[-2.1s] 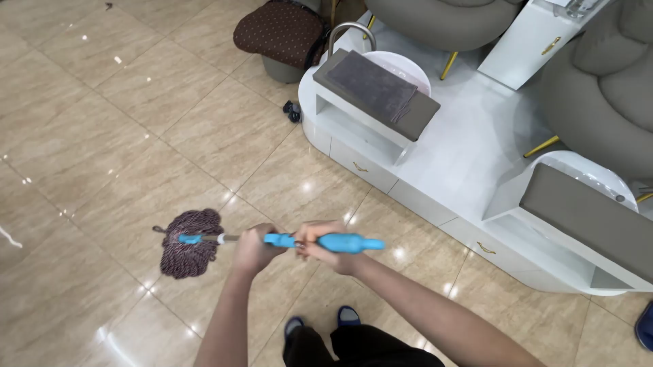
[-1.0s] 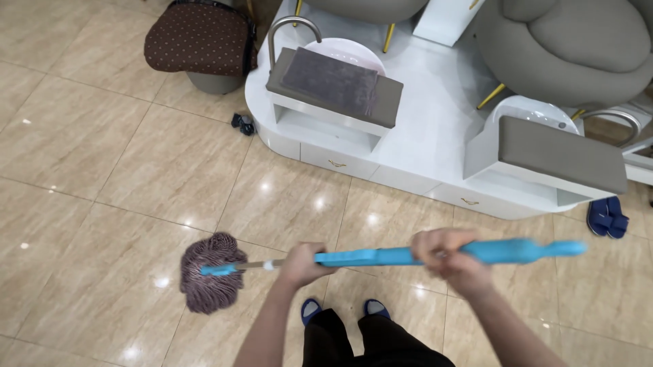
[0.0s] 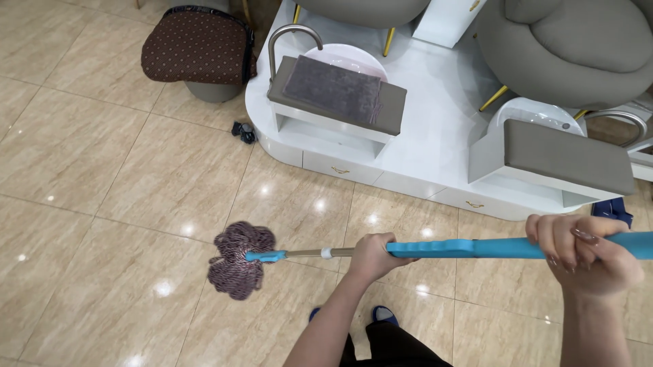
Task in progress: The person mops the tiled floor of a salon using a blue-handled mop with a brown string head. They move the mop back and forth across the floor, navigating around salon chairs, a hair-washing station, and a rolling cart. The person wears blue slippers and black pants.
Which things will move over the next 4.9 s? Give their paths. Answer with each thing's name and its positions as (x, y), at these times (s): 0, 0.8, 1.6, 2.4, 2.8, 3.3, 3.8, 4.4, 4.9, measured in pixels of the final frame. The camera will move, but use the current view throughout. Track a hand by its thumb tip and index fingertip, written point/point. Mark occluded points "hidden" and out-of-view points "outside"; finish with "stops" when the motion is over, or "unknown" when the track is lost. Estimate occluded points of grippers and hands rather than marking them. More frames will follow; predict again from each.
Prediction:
blue-handled string mop: (400, 250) (256, 252) (428, 241) (357, 226) (484, 259) (351, 230) (334, 228) (568, 284) (457, 240)
left hand: (414, 258)/(390, 258) (264, 258)/(253, 250) (435, 253)/(415, 250) (357, 243)/(345, 232) (491, 273)/(464, 267) (352, 240)/(339, 230) (337, 240)/(324, 218) (559, 292)/(533, 288) (441, 250)/(424, 245)
right hand: (578, 239)/(585, 259) (319, 270)/(322, 276) (609, 248)/(616, 266) (448, 233)/(451, 241) outside (445, 249)/(449, 262) (393, 247)/(392, 255) outside (553, 252)/(560, 262)

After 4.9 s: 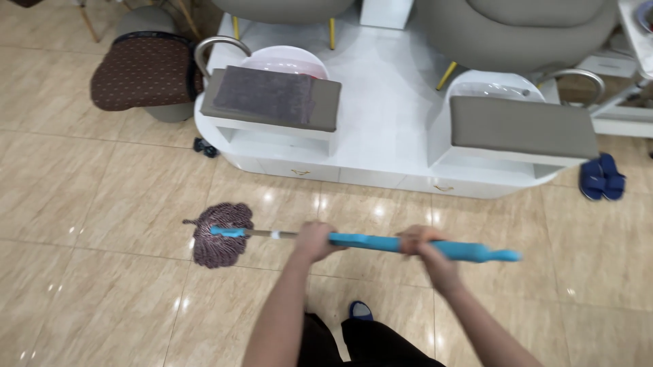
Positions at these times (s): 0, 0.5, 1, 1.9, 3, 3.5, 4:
blue-handled string mop: (343, 239) (201, 217) (262, 170) (185, 171) (510, 243) (363, 221) (349, 232)
left hand: (347, 248)/(332, 245) (217, 235)/(210, 218) (290, 186)/(274, 188) (211, 193)/(201, 186) (485, 255)/(478, 259) (355, 229)/(353, 228) (340, 240)/(337, 238)
right hand: (412, 243)/(417, 253) (217, 228)/(222, 234) (350, 126)/(343, 133) (210, 158)/(211, 166) outside (465, 233)/(470, 243) (446, 248)/(453, 266)

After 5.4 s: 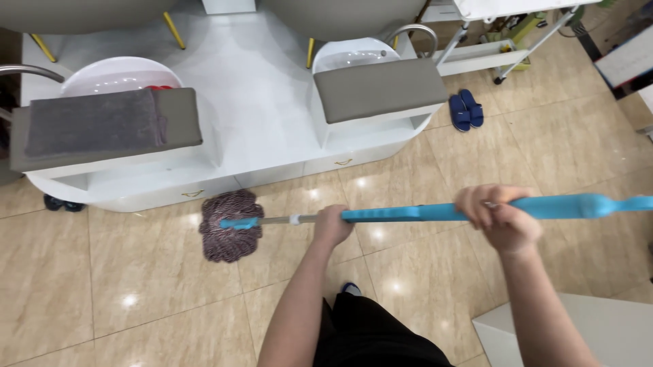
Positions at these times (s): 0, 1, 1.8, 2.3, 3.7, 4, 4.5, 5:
blue-handled string mop: (356, 216) (356, 212) (581, 196) (497, 190) (536, 174) (566, 166) (432, 176) (378, 195)
left hand: (350, 218)/(347, 221) (344, 221)/(344, 222) (552, 206)/(546, 210) (468, 199)/(465, 206) (509, 185)/(502, 191) (536, 179)/(524, 186) (411, 191)/(406, 191) (353, 212)/(348, 214)
right hand: (491, 210)/(500, 220) (478, 192)/(476, 200) outside outside outside outside (543, 129)/(548, 132) (477, 152)/(491, 159)

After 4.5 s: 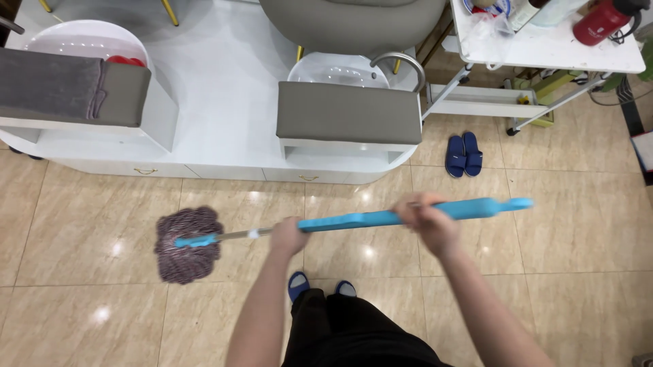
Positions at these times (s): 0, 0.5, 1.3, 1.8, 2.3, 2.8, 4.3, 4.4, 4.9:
blue-handled string mop: (312, 225) (245, 231) (481, 211) (391, 213) (260, 231) (363, 200) (268, 287) (283, 275) (423, 182)
left hand: (309, 233)/(308, 230) (249, 237)/(245, 237) (452, 217)/(442, 226) (370, 218)/(368, 224) (265, 226)/(257, 232) (349, 206)/(347, 203) (267, 276)/(259, 274) (282, 260)/(274, 263) (404, 184)/(402, 188)
right hand: (419, 212)/(426, 217) (315, 220)/(334, 233) outside (519, 196)/(532, 209) (338, 238)/(354, 242) (490, 171)/(495, 181) (355, 284)/(362, 288) (376, 263)/(380, 268) (581, 109)/(587, 124)

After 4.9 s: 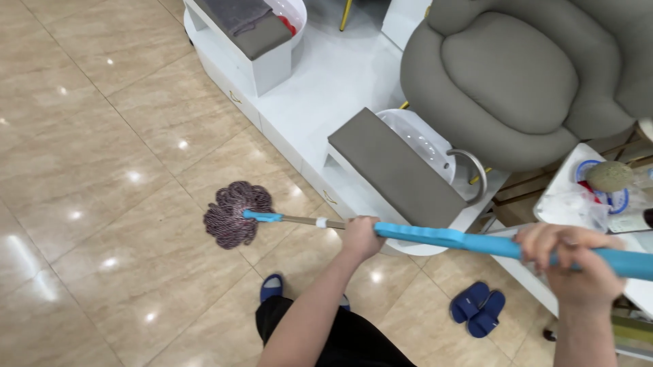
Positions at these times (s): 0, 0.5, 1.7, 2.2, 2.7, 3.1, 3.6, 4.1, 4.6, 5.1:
blue-handled string mop: (389, 230) (430, 241) outside (279, 276) (253, 288) outside outside outside outside outside
left hand: (383, 235)/(378, 237) (416, 238)/(414, 243) outside (285, 274)/(279, 279) (268, 271)/(261, 276) outside outside outside outside outside
right hand: (557, 253)/(555, 273) (636, 254)/(640, 270) outside (371, 174)/(383, 187) (304, 209)/(316, 211) (151, 343)/(155, 343) outside outside outside outside

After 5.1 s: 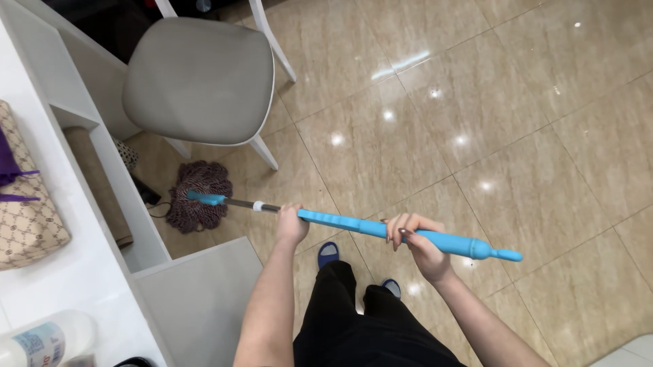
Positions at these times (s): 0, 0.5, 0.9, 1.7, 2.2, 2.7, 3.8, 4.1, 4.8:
blue-handled string mop: (311, 216) (361, 190) (337, 183) (334, 194) (397, 198) (368, 220) (418, 242) (482, 268) (533, 239)
left hand: (303, 217)/(305, 217) (349, 200)/(350, 198) (326, 195)/(329, 194) (327, 206)/(330, 203) (380, 205)/(382, 209) (347, 222)/(349, 224) (396, 241)/(395, 240) (451, 259)/(454, 266) (494, 225)/(484, 229)
right hand: (408, 235)/(411, 248) (489, 171)/(491, 187) (447, 149)/(450, 165) (446, 164)/(447, 176) (560, 202)/(554, 218) (492, 245)/(490, 254) (578, 280)/(574, 294) outside outside

